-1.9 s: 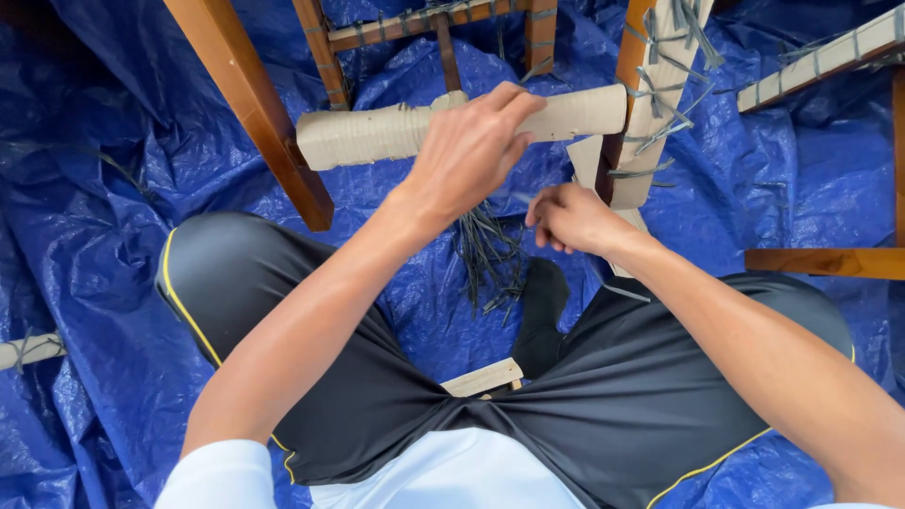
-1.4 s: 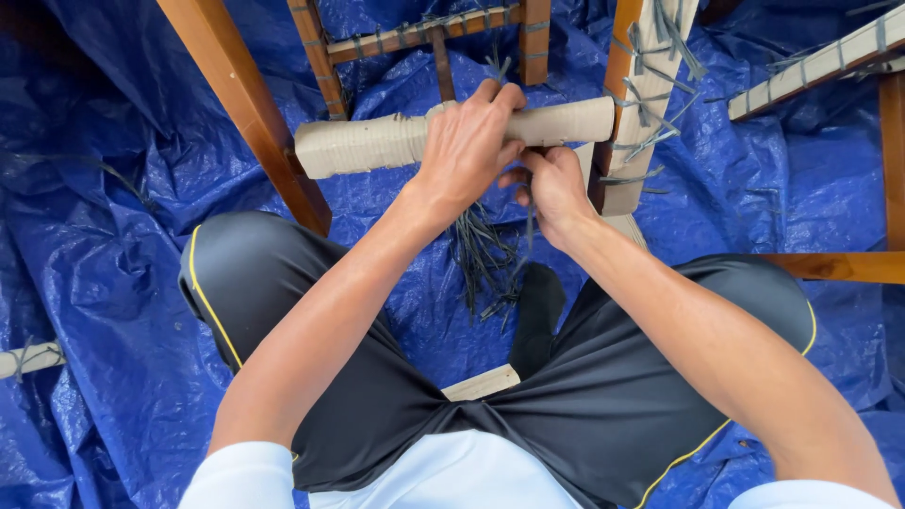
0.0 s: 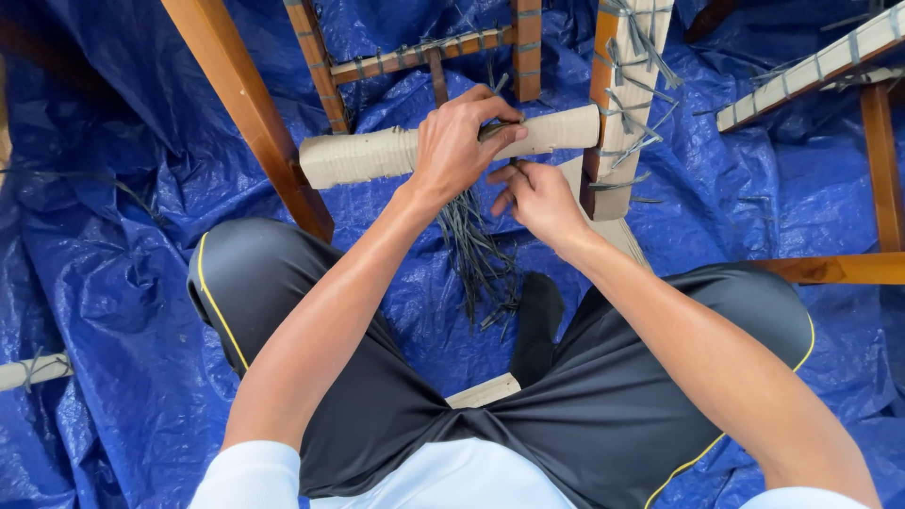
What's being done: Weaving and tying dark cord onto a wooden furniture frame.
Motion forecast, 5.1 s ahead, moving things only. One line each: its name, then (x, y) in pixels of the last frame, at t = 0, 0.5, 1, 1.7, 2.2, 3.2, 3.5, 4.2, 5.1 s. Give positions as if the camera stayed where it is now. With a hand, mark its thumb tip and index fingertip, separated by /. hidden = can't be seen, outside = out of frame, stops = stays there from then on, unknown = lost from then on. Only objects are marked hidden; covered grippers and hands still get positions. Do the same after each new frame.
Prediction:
dark grey cord strip: (515, 164) (519, 131) (534, 132) (510, 110) (505, 100) (511, 90) (509, 157) (508, 129) (523, 108)
left hand: (526, 132)/(514, 119) (518, 127)/(509, 118) (527, 127)/(510, 120) (515, 112)/(501, 117) (500, 165)/(472, 131) (522, 149)/(531, 154) (507, 185)/(517, 201) (510, 133)/(487, 138) (513, 134)/(504, 129)
right hand: (511, 169)/(491, 179) (522, 144)/(532, 153) (533, 70)/(536, 101) (513, 123)/(515, 111) (513, 114)/(524, 114) (522, 105)/(533, 104) (516, 103)/(527, 103) (513, 123)/(513, 118) (518, 118)/(519, 136)

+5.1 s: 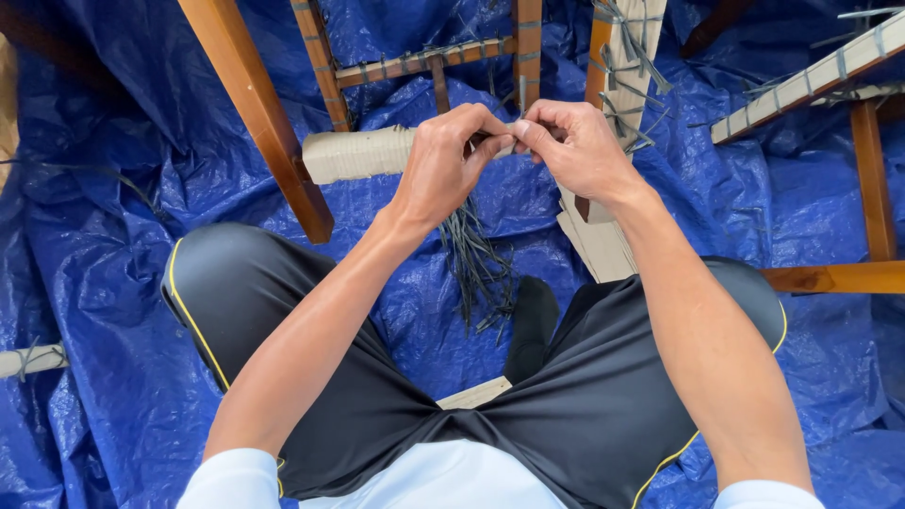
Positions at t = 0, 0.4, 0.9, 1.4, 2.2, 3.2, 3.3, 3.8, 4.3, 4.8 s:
dark grey cord strip: (520, 116) (508, 142) (515, 139) stops
left hand: (510, 140)/(502, 135) (488, 136)/(500, 105) (504, 121)/(512, 103) (512, 125)/(510, 125) (493, 177)/(489, 178) (499, 178)/(490, 185) (500, 182)/(488, 188) (501, 159)/(492, 158) (506, 98)/(493, 101) (508, 144)/(496, 127)
right hand: (516, 125)/(516, 143) (516, 131)/(516, 141) (522, 127)/(522, 119) (530, 120)/(529, 116) (527, 90)/(536, 85) (514, 113)/(530, 117) (510, 111)/(526, 114) (517, 104)/(517, 110) (515, 128)/(513, 123) (513, 120)/(519, 127)

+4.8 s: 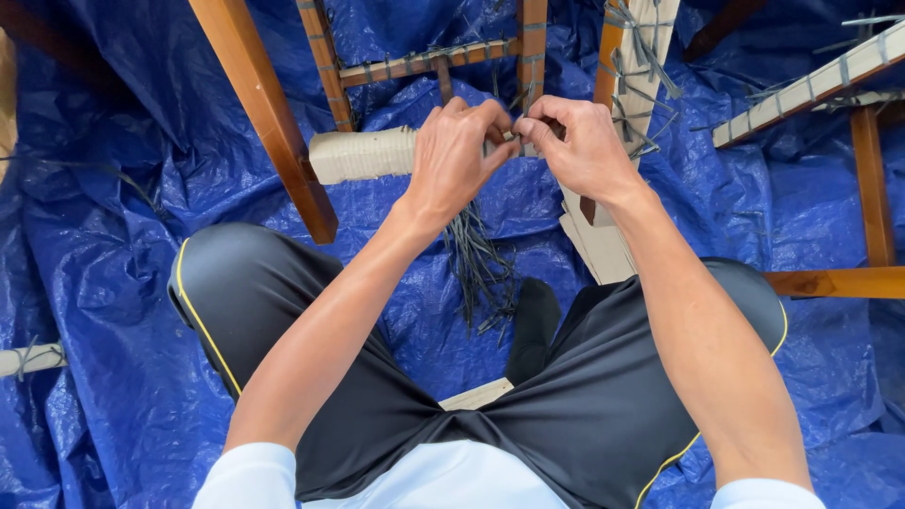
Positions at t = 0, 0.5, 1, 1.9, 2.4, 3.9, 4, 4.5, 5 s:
dark grey cord strip: (520, 139) (519, 140) (523, 133) (521, 136) (521, 138) (545, 135) stops
dark grey cord strip: hidden hidden hidden hidden hidden hidden hidden (539, 203) (597, 153)
left hand: (514, 147)/(503, 130) (500, 128)/(509, 104) (517, 140)/(516, 109) (514, 127)/(518, 119) (511, 129)/(507, 120) (508, 257)/(503, 231) (511, 252)/(497, 225) (537, 255)/(551, 231) (590, 186)/(610, 138)
right hand: (520, 123)/(526, 130) (522, 129)/(530, 136) (525, 141)/(533, 138) (528, 132)/(533, 123) (531, 153)/(544, 145) (624, 147)/(632, 150) (631, 153)/(637, 156) (608, 138)/(615, 152) (670, 131)/(634, 128)

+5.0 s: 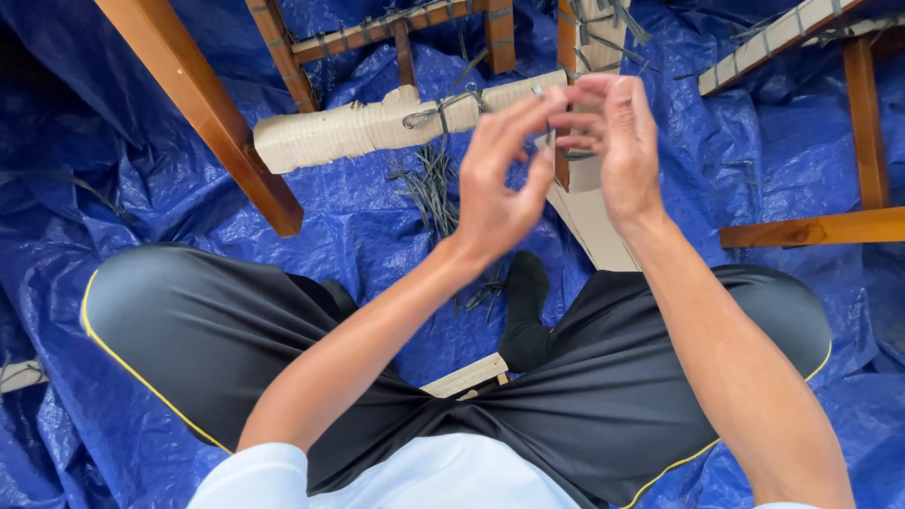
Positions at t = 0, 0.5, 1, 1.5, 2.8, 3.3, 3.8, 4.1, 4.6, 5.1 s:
dark grey cord strip: (547, 120) (552, 80) (524, 97) (517, 119) (513, 112) (516, 122) (511, 116) (509, 115) (507, 110) (510, 98)
left hand: (545, 158)/(558, 103) (531, 100)/(557, 18) (507, 65)/(527, 16) (544, 76)/(541, 49) (509, 106)/(505, 109) (525, 97)/(503, 107) (503, 90)/(482, 93) (500, 94)/(482, 107) (496, 84)/(478, 91) (507, 27)/(501, 30)
right hand: (627, 88)/(591, 88) (562, 112)/(553, 132) (527, 140)/(520, 155) (522, 143)/(509, 149) (534, 47)/(514, 60) (530, 81)/(494, 75) (503, 141)/(491, 139) (495, 133)/(493, 110) (498, 139)/(487, 141) (510, 150)/(500, 155)

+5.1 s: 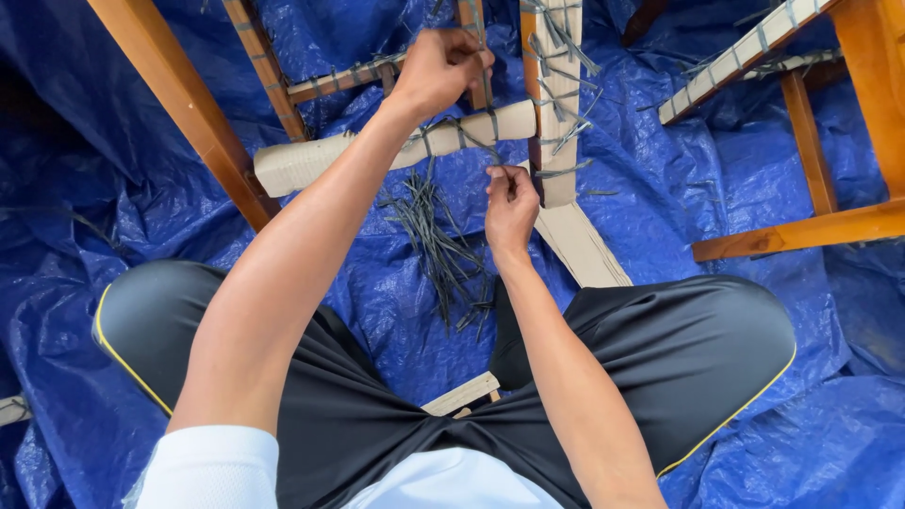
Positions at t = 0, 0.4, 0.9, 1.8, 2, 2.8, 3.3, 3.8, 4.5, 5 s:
dark grey cord strip: (493, 122) (492, 126) (498, 144) (520, 166) (522, 169) (501, 121) (508, 115) (502, 130) (510, 112) (504, 116)
left hand: (487, 61)/(482, 64) (481, 79)/(472, 76) (486, 89)/(485, 79) (501, 157)/(487, 151) (498, 160)/(483, 155) (495, 117)/(496, 111) (507, 131)/(499, 122) (508, 99)/(507, 72) (493, 104)/(485, 99) (482, 114)/(495, 101)
right hand: (496, 169)/(488, 173) (495, 185)/(488, 188) (527, 202)/(523, 210) (566, 208)/(573, 209) (562, 208)/(568, 207) (503, 135)/(498, 128) (512, 118)/(509, 117) (505, 108)/(501, 119) (510, 102)/(508, 127) (500, 116)/(509, 125)

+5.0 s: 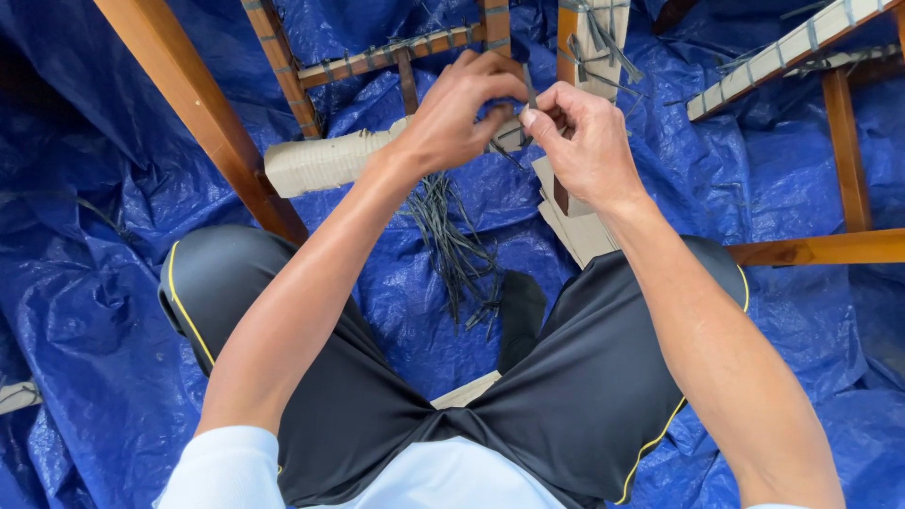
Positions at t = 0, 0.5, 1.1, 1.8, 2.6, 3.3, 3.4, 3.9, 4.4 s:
dark grey cord strip: (529, 113) (521, 131) (523, 123) (526, 127) (523, 123) (527, 118) (532, 115) (531, 130) (535, 121)
left hand: (506, 109)/(520, 97) (522, 99)/(512, 103) (527, 83)/(514, 88) (534, 75)/(521, 76) (523, 155)/(507, 154) (521, 120)/(515, 114) (522, 122)/(518, 116) (521, 128)/(519, 121) (523, 124)/(514, 123)
right hand: (525, 113)/(534, 123) (530, 122)/(537, 114) (529, 129)/(537, 123) (566, 100)/(556, 95) (539, 140)/(532, 129) (531, 135)/(534, 129) (531, 136)/(534, 128) (539, 120)/(543, 121) (537, 114)/(547, 117)

